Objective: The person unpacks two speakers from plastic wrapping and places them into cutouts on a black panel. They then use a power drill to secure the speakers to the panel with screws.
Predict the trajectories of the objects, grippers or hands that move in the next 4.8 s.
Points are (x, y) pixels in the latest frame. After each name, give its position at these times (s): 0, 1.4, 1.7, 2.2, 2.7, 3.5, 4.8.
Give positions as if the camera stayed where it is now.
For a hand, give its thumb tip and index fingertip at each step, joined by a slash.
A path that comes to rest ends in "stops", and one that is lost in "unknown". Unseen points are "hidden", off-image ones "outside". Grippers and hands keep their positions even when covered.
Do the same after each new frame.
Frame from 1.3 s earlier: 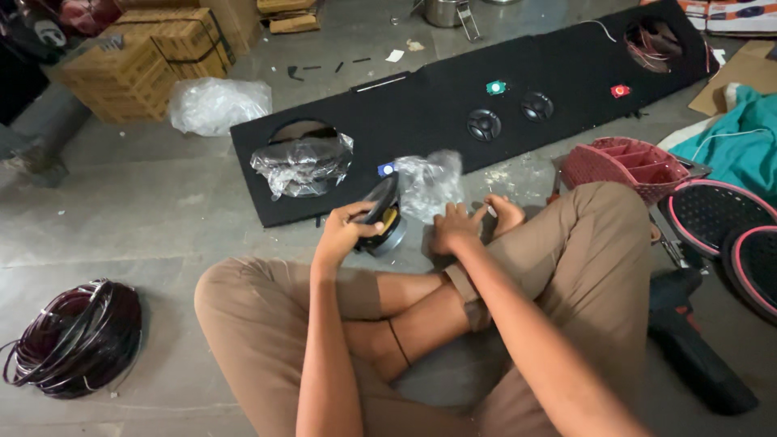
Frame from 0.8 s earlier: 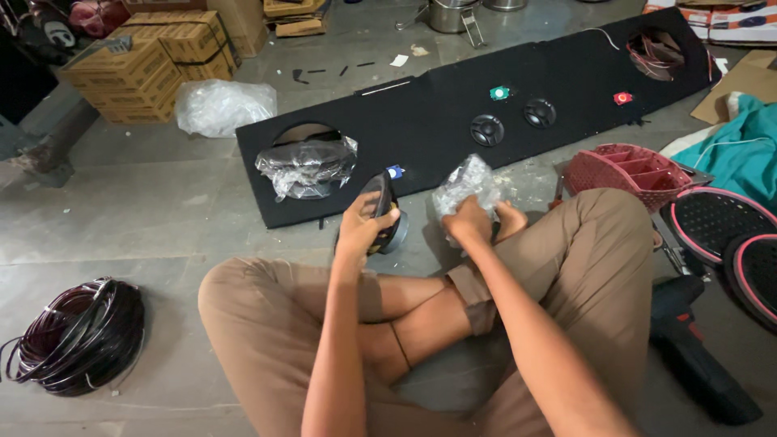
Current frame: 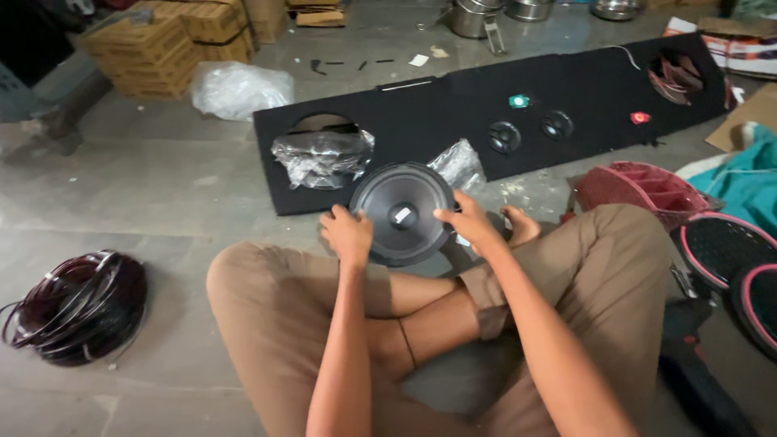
round black speaker: (402, 215) (415, 198) (415, 198) (415, 198) (415, 198) (415, 198) (408, 203)
clear plastic wrapper: (458, 166) (426, 198) (395, 205) (423, 178) (389, 206) (398, 228) (732, 166)
left hand: (360, 212)/(341, 212) (418, 209)/(420, 176) (387, 198)/(387, 194) (391, 183)/(395, 164) (381, 203)/(391, 199) (374, 190)/(391, 202) (365, 216)/(363, 221)
right hand: (437, 213)/(436, 196) (434, 182)/(432, 182) (419, 206)/(438, 138) (451, 190)/(441, 177) (392, 236)/(389, 206) (412, 220)/(412, 218) (466, 209)/(463, 214)

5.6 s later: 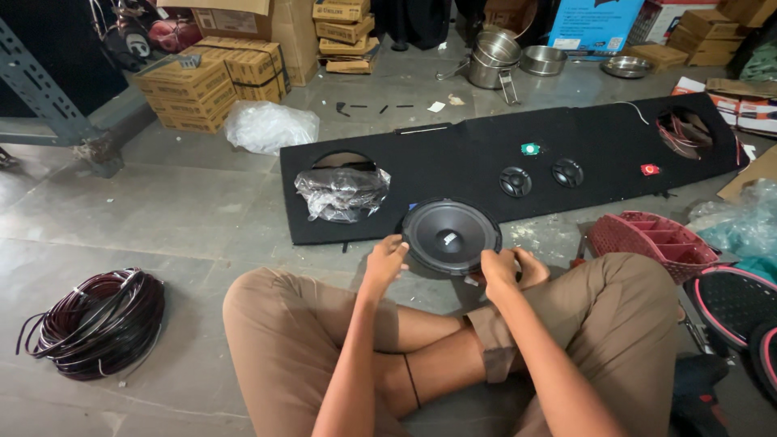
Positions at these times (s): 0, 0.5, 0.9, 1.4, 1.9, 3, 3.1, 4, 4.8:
round black speaker: (449, 237) (453, 238) (465, 234) (489, 229) stops
round black speaker: (342, 191) (342, 191) (344, 186) (346, 184) (351, 185) (377, 233) (394, 251) (407, 241) (400, 253)
clear plastic wrapper: (340, 195) (340, 195) (340, 191) (343, 187) (351, 189) (374, 240) (387, 255) (393, 240) (386, 253)
left hand: (406, 244)/(399, 237) (335, 198)/(332, 205) (351, 181)/(322, 208) (341, 187)/(337, 194) (351, 216)/(347, 214) (367, 220)/(363, 228) (377, 222)/(369, 232) (353, 228)/(361, 222) (350, 210)/(342, 227)
right hand: (486, 254)/(486, 252) (482, 250)/(474, 254) (495, 248)/(487, 248) (502, 245)/(491, 254) (497, 248)/(491, 258) (488, 255)/(486, 260) (487, 255)/(484, 262) (409, 262)/(429, 265) (388, 282)/(413, 277)

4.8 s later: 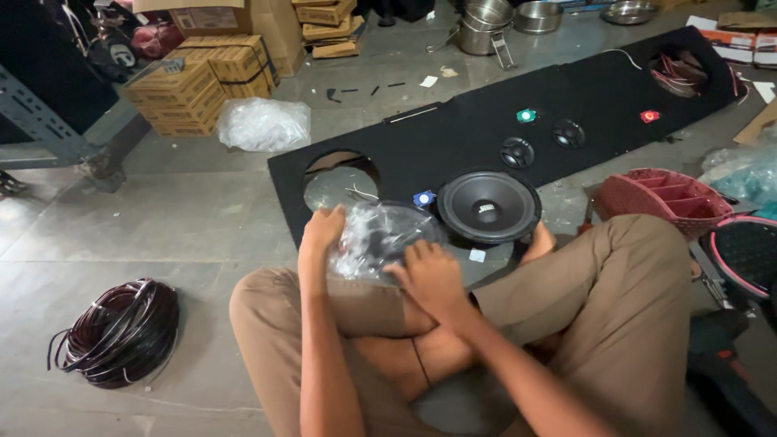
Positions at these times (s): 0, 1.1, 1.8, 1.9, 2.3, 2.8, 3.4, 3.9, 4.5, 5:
round black speaker: (391, 240) (383, 237) (391, 241) (392, 241) (391, 242) (390, 242) (388, 244) (393, 242) (386, 244) (371, 238)
clear plastic wrapper: (378, 242) (377, 239) (385, 241) (386, 241) (382, 243) (381, 241) (372, 241) (377, 240) (410, 235) (584, 180)
left hand: (343, 201)/(338, 219) (331, 223)/(299, 205) (333, 237)/(322, 211) (337, 227)/(300, 217) (315, 229)/(303, 230) (333, 215)/(293, 199) (323, 222)/(317, 222) (350, 232)/(346, 237) (337, 231)/(334, 241) (325, 228)/(319, 236)
right hand: (386, 270)/(411, 262) (443, 230)/(438, 248) (444, 240)/(451, 252) (445, 241)/(455, 248) (454, 244)/(458, 249) (452, 237)/(456, 247) (449, 239)/(453, 247) (454, 244)/(452, 250) (478, 204)/(475, 204) (719, 118)/(717, 119)

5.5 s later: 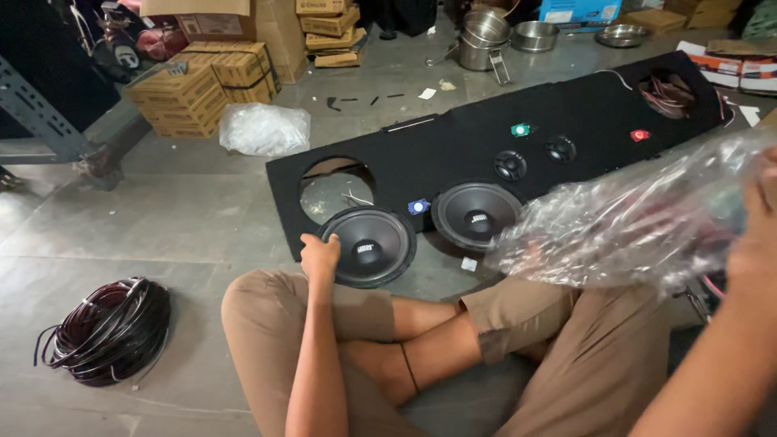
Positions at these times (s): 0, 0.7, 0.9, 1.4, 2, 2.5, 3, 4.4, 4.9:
round black speaker: (365, 246) (368, 247) (368, 247) (369, 247) (374, 248) (383, 237) (389, 235) (340, 182) (344, 189)
clear plastic wrapper: (631, 218) (654, 200) (606, 189) (573, 216) hidden hidden hidden hidden hidden
left hand: (334, 236)/(311, 241) (337, 238)/(312, 242) (338, 237)/(313, 241) (339, 239)/(314, 243) (340, 240)/(318, 244) (338, 241)/(334, 243) (346, 229)/(334, 231) (314, 204)/(295, 192) (312, 209)/(299, 196)
right hand: (743, 165)/(752, 152) (610, 249)/(608, 243) (597, 216)/(612, 178) (551, 242)/(539, 235) (578, 169)/(571, 175) (472, 233)/(464, 230) (423, 240)/(435, 238) (380, 166)/(368, 151) (380, 174)/(376, 157)

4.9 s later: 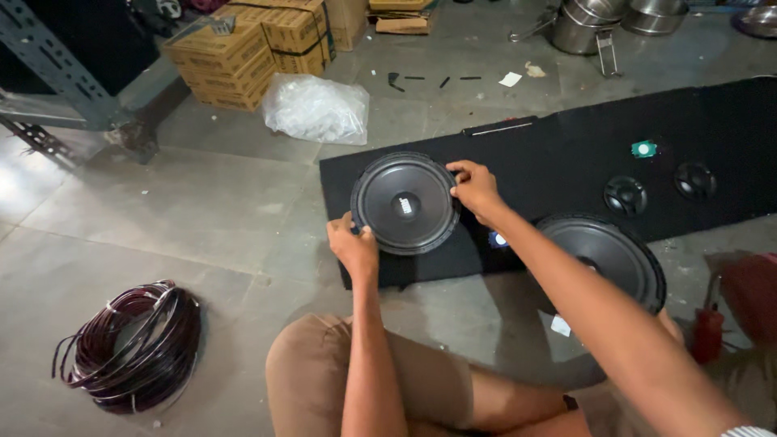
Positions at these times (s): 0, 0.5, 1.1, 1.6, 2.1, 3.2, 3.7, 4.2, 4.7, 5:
left hand: (365, 229)/(351, 212) (371, 225)/(324, 248) (378, 229)/(323, 257) (390, 240)/(325, 256) (396, 243)/(323, 248) (392, 256)/(387, 272) (400, 257)/(384, 271) (427, 256)/(406, 264) (429, 255)/(417, 260) (428, 257)/(418, 266)
right hand: (453, 190)/(450, 168) (460, 215)/(470, 211) (448, 245)/(456, 243) (457, 284)/(464, 271) (445, 291)/(453, 278) (478, 261)/(474, 267) (470, 255)/(468, 259) (468, 254)/(480, 258) (467, 252)/(471, 256) (458, 244)/(473, 263)

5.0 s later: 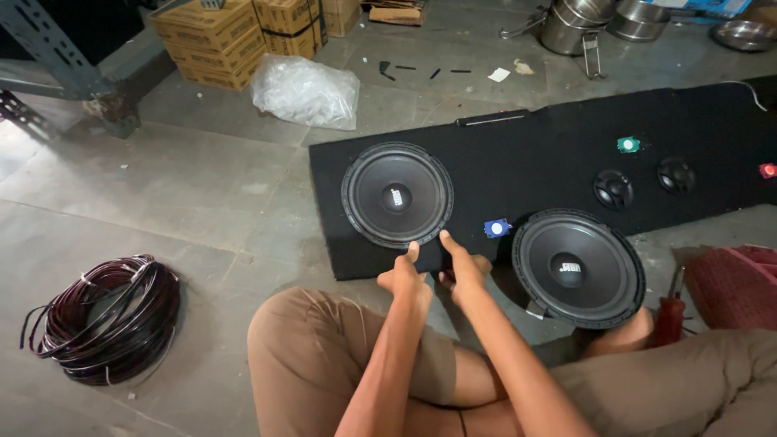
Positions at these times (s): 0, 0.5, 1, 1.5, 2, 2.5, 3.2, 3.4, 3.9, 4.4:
left hand: (414, 246)/(404, 256) (413, 250)/(402, 258) (412, 253)/(397, 269) (407, 251)/(386, 285) (409, 248)/(384, 285) (411, 254)/(381, 284) (414, 259)/(382, 283) (414, 260)/(382, 285) (414, 261)/(382, 283) (413, 270)/(410, 278)
right hand: (443, 234)/(458, 253) (447, 244)/(454, 259) (456, 254)/(457, 266) (443, 276)/(443, 289) (438, 283)/(455, 283) (437, 285)/(455, 283) (437, 284)/(458, 283) (438, 284)/(461, 282) (437, 285)/(460, 281) (434, 281)/(454, 279)

